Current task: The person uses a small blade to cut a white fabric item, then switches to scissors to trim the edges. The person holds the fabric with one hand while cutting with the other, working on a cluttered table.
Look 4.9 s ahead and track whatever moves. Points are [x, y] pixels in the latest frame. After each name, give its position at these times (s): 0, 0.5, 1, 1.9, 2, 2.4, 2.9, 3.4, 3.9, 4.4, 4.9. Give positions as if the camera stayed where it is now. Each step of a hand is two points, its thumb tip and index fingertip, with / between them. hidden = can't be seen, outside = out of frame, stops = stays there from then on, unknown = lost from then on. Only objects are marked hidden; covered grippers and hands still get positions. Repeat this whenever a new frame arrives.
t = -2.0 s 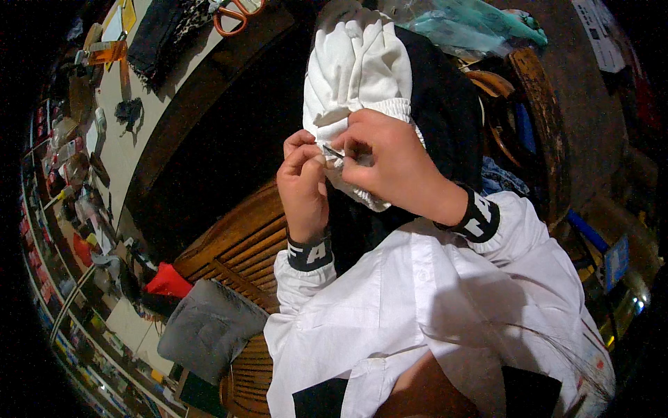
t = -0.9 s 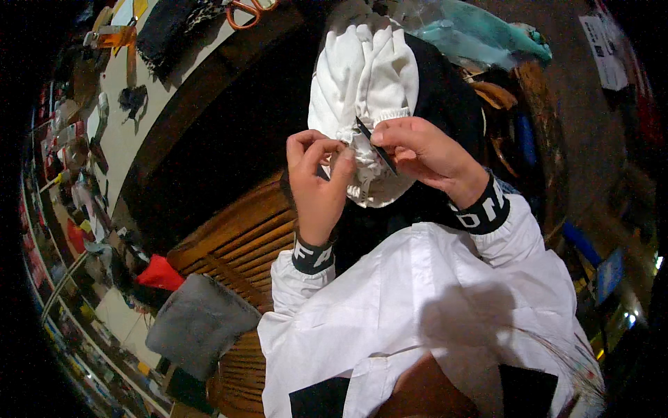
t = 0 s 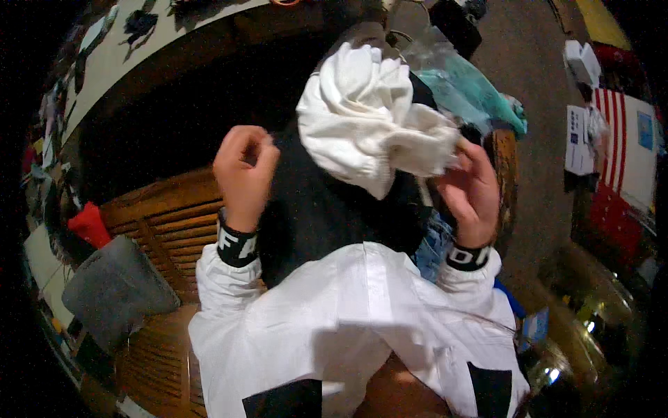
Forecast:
small black blade: [400, 158] [421, 164] [390, 152] [394, 130] [400, 128] [404, 149] hidden hidden hidden hidden [409, 165]
left hand: [267, 143]/[265, 142] [376, 169]/[372, 153] [357, 175]/[360, 159] [337, 201]/[342, 190] [335, 202]/[341, 190] [348, 208]/[369, 178] [364, 157]/[387, 150] [382, 129]/[387, 152] [379, 127]/[378, 165] [374, 123]/[374, 160] [357, 155]/[364, 138]
right hand: [469, 140]/[438, 124] [425, 156]/[412, 151] [394, 144]/[387, 146] [405, 120]/[391, 126] [408, 120]/[392, 125] [410, 147]/[399, 141] [409, 187]/[416, 169] [398, 190]/[400, 163] [388, 181]/[388, 156] [384, 175]/[385, 157] [420, 175]/[418, 165]

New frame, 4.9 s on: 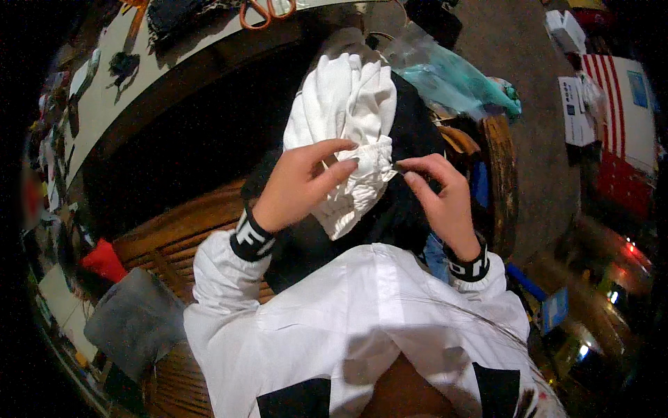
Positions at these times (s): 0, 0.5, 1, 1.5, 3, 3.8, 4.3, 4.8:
white garment with elastic waistband: [340, 134] [342, 134] [342, 135] [339, 133] [347, 146] [342, 146] [344, 142] [348, 143]
small black blade: [399, 168] [374, 167] [352, 159] [357, 168] [384, 153] [380, 203] [382, 203] hidden
left hand: [346, 168]/[351, 150] [345, 186]/[349, 169] [349, 196]/[350, 181] [345, 203]/[347, 189] [313, 200]/[311, 195] [282, 173]/[270, 164] [314, 188]/[306, 168] [311, 178]/[319, 175]
right hand: [411, 176]/[407, 167] [376, 166]/[365, 165] [354, 161]/[348, 163] [362, 170]/[357, 172] [389, 162]/[389, 156] [391, 193]/[390, 183] [365, 156]/[370, 128] [405, 151]/[400, 129]

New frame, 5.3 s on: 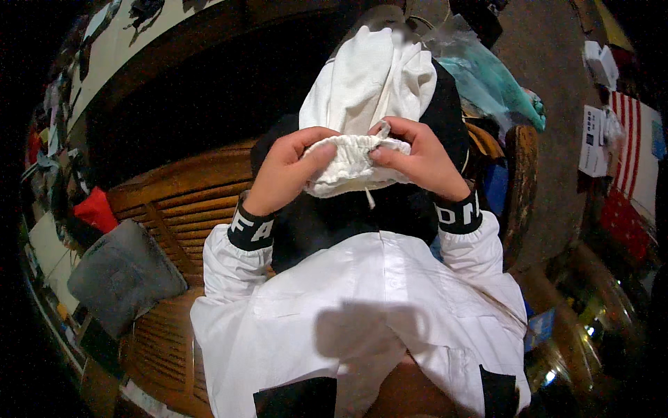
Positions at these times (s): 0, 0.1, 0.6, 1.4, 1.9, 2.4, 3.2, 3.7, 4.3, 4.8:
white garment with elastic waistband: [365, 113] [365, 113] [363, 110] [369, 111] [366, 107] [366, 104] [369, 105] [370, 106] [375, 103] [378, 104]
left hand: [332, 150]/[341, 145] [332, 162]/[343, 147] [326, 145]/[335, 135] [319, 137]/[322, 139] [386, 172]/[372, 152] [368, 148]/[361, 142] [379, 145]/[375, 149] [376, 143]/[371, 150] [370, 143]/[366, 148] [356, 135]/[352, 141]
right hand: [375, 157]/[371, 144] [388, 155]/[380, 140] [381, 155]/[381, 154] [396, 151]/[388, 145] [385, 156]/[381, 156] [382, 157]/[389, 146] [395, 130]/[388, 147] [410, 122]/[398, 136] [388, 154]/[402, 151] [426, 145]/[429, 148]

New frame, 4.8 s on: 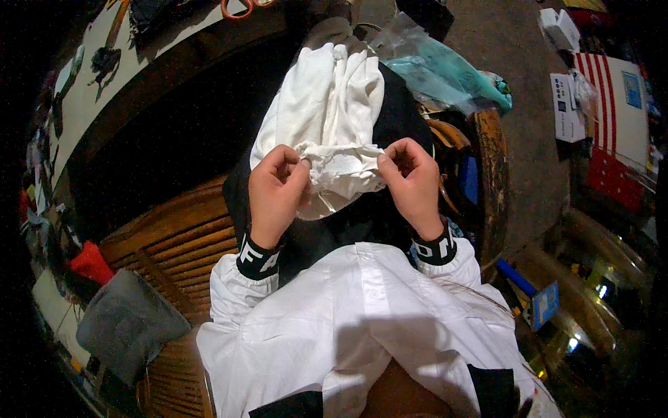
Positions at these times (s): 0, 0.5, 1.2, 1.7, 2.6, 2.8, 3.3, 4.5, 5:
small black blade: hidden hidden [384, 182] [358, 137] [349, 148] [352, 148] [354, 150] [347, 140] [341, 140]
left hand: [307, 162]/[304, 170] [290, 125]/[290, 131] [317, 141]/[313, 146] [346, 141]/[343, 143] [342, 141]/[344, 144] [341, 141]/[343, 144] [342, 139]/[342, 144] [339, 141]/[341, 142] [336, 145]/[338, 146]
right hand: [380, 157]/[385, 160] [378, 202]/[383, 196] [385, 196]/[392, 189] [360, 148]/[368, 141] [360, 157]/[364, 151] [362, 157]/[367, 152] [355, 147]/[361, 150] [351, 147]/[353, 145] [345, 148]/[349, 149]

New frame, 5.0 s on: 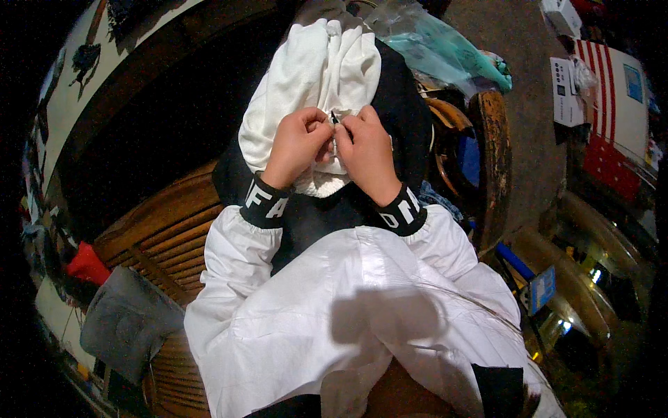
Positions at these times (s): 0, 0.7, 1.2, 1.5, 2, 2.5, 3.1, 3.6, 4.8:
small black blade: [335, 121] [336, 131] [337, 137] [331, 136] [333, 146] [355, 126] [354, 147] [365, 121] [356, 131]
left hand: [331, 127]/[332, 128] [321, 129]/[323, 131] [321, 131]/[322, 134] [321, 130]/[324, 134] [316, 128]/[319, 131] [336, 128]/[330, 137] [339, 143]/[331, 138] [325, 137]/[325, 126] [330, 125]/[329, 127]
right hand: [340, 130]/[344, 130] [343, 140]/[344, 137] [341, 149]/[346, 138] [337, 148]/[342, 136] [341, 155]/[342, 144] [358, 139]/[359, 135] [364, 152]/[367, 152] [368, 131]/[372, 127] [356, 129]/[355, 128]

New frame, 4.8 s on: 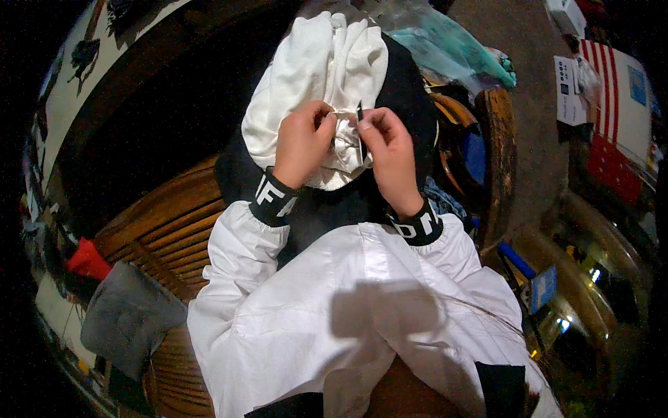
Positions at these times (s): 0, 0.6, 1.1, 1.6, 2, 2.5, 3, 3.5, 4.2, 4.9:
small black blade: [360, 125] [334, 120] [326, 119] [321, 118] [316, 117] [319, 122] [313, 128] [337, 130] [413, 160] [418, 83]
left hand: [333, 119]/[331, 121] [318, 112]/[326, 122] [313, 113]/[320, 122] [297, 109]/[308, 114] [297, 108]/[309, 112] [293, 110]/[301, 115] [298, 114]/[306, 121] [321, 141]/[313, 139] [357, 152]/[357, 126] [312, 139]/[312, 134]
right hand: [360, 123]/[359, 122] [338, 130]/[342, 124] [329, 130]/[332, 123] [322, 130]/[325, 125] [318, 128]/[324, 124] [321, 133]/[324, 127] [320, 143]/[323, 138] [343, 144]/[347, 139] [409, 166]/[411, 168] [422, 66]/[414, 78]

